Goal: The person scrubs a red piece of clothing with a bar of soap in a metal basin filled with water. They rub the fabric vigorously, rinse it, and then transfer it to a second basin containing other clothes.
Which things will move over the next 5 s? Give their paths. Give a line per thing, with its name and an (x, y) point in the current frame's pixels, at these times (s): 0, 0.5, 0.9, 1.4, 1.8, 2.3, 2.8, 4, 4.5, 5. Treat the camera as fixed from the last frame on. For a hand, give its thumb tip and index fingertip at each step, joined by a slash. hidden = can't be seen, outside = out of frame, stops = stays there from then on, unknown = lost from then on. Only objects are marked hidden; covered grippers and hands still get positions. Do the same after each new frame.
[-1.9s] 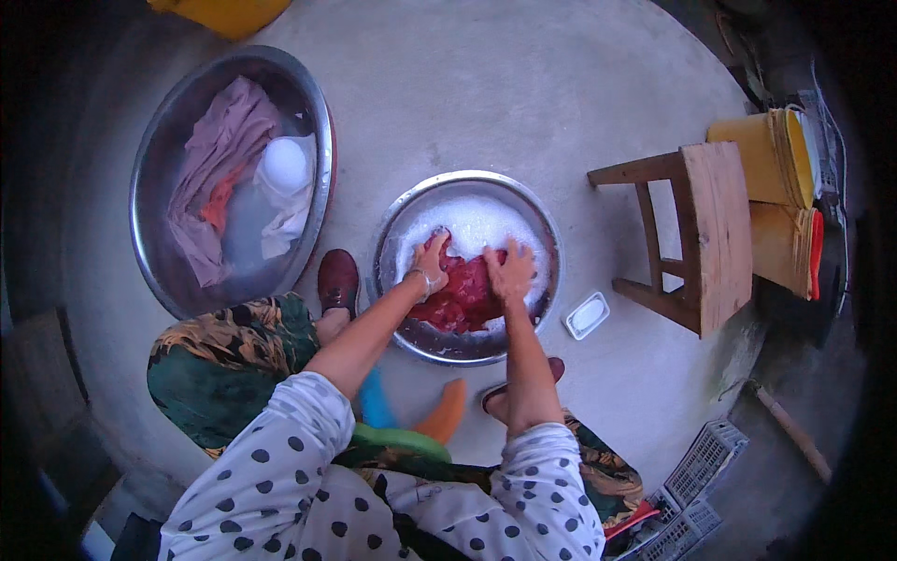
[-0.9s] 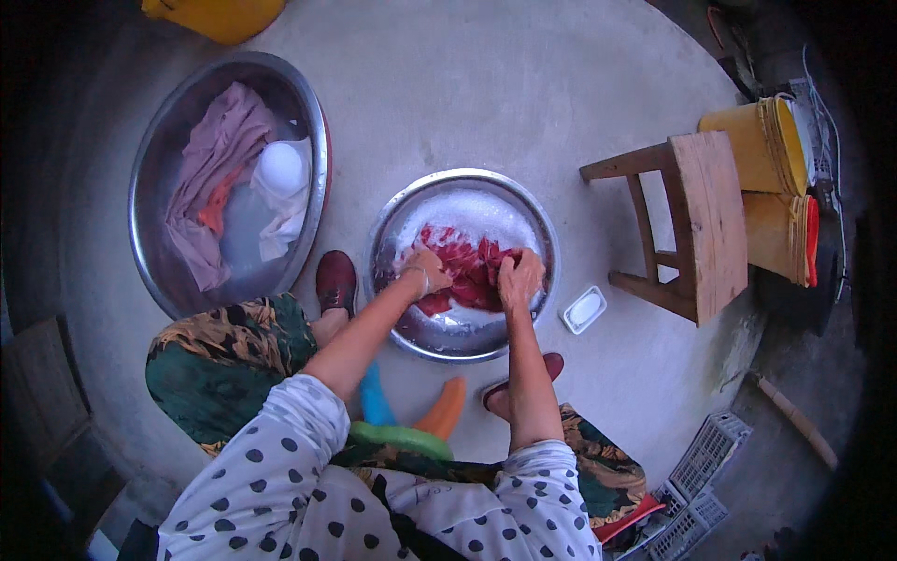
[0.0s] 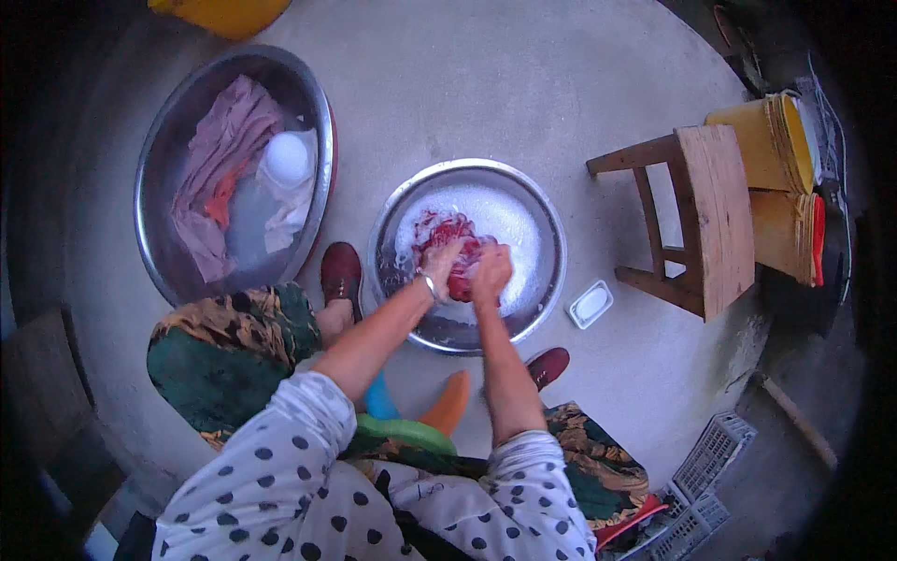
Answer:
dark red garment: (451, 250) (439, 232) (445, 234) (445, 235) (438, 241) (463, 261) (452, 262) (457, 280) (474, 277) (475, 285)
left hand: (465, 239)/(471, 237) (443, 244)/(461, 256) (455, 248)/(466, 251) (449, 249)/(457, 264) (446, 249)/(461, 253) (431, 246)/(397, 256) (438, 237)/(455, 238) (451, 242)/(465, 247) (457, 252)/(454, 248) (435, 250)/(444, 254)
right hand: (485, 248)/(486, 252) (440, 266)/(445, 263) (447, 259)/(449, 264) (464, 258)/(468, 261) (461, 247)/(464, 251) (505, 228)/(524, 235) (428, 257)/(437, 250) (456, 237)/(467, 234) (505, 224)/(510, 227) (432, 255)/(441, 264)

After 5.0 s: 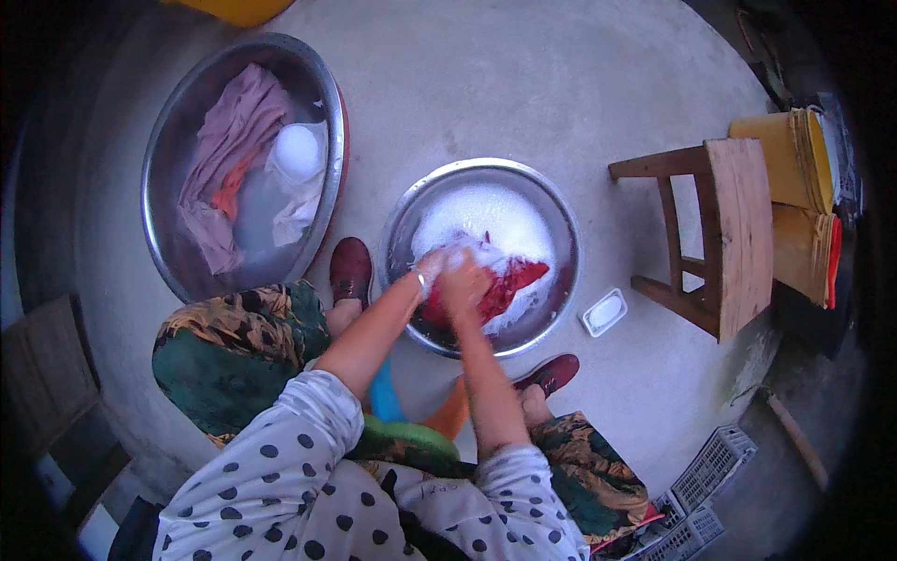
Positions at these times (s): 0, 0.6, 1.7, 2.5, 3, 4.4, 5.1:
dark red garment: (491, 288) (490, 274) (486, 306) (408, 286) stops
mauve garment: (224, 144) (224, 144) (224, 144) (246, 137) (256, 139) (167, 178) (171, 211)
coral orange cloth: (228, 189) (228, 189) (228, 189) (228, 189) (228, 189) (154, 210) (97, 305)
left hand: (452, 248)/(462, 253) (476, 259)/(460, 235) (521, 254)/(510, 239) (263, 131)/(252, 109) (282, 146)/(275, 145) (94, 161)/(109, 177) (103, 214)/(119, 205)
right hand: (449, 255)/(459, 264) (523, 230)/(538, 235) (543, 246)/(552, 236) (519, 305)/(516, 299) (478, 303)/(473, 296) (183, 185)/(188, 178) (167, 227)/(151, 165)

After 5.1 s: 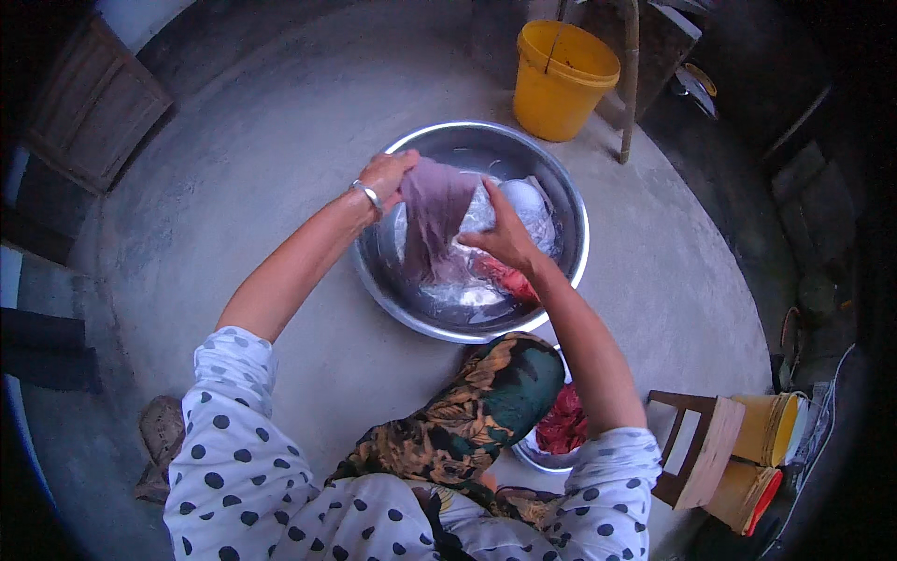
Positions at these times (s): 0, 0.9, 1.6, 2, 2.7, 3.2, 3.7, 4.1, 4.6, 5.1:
mauve garment: (433, 210) (396, 200) (473, 209) (487, 243) (485, 260) (507, 239) (493, 233) (483, 253) (480, 248) (493, 247)
left hand: (414, 151)/(423, 162) (425, 247)/(404, 199) (422, 224)/(446, 218) (442, 236)/(479, 238) (459, 247)/(484, 247) (448, 250)/(508, 260) (500, 247)/(497, 249) (465, 251)/(492, 266) (454, 252)/(493, 264) (445, 241)/(490, 255)
right hand: (463, 235)/(485, 182) (383, 212)/(400, 195) (532, 232)/(495, 236) (518, 205)/(506, 199) (504, 212)/(509, 222) (560, 210)/(528, 196) (475, 203)/(476, 202) (466, 222)/(508, 199) (502, 205)/(478, 217) (529, 202)/(504, 207)

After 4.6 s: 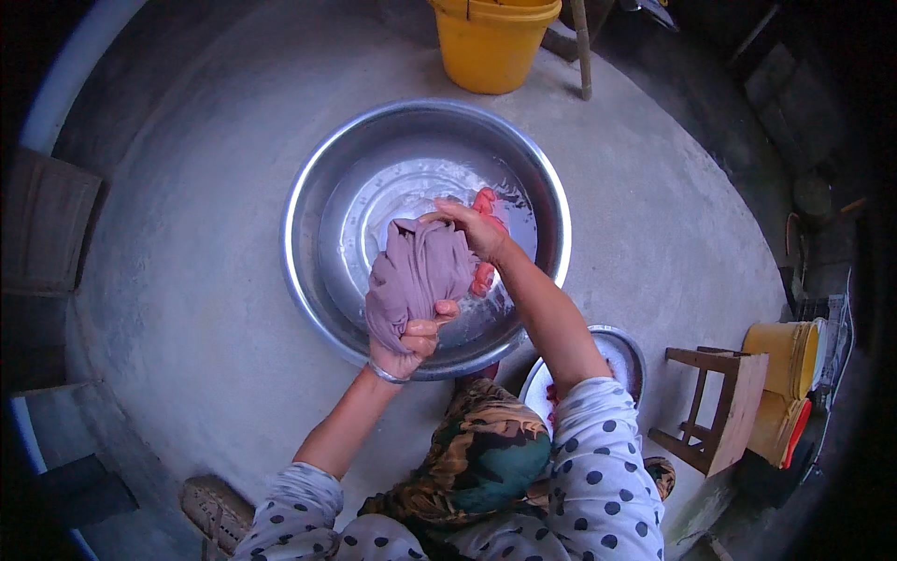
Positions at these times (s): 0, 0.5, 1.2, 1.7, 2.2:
mauve garment: (418, 278) (424, 288) (414, 290) (572, 291) (628, 441)
left hand: (387, 291)/(441, 291) (361, 294)/(435, 279) (419, 292)/(387, 261) (560, 295)/(566, 239) (640, 455)/(680, 420)
right hand: (440, 202)/(415, 223) (464, 204)/(435, 214) (398, 244)/(402, 235) (647, 286)/(610, 255) (641, 445)/(642, 432)

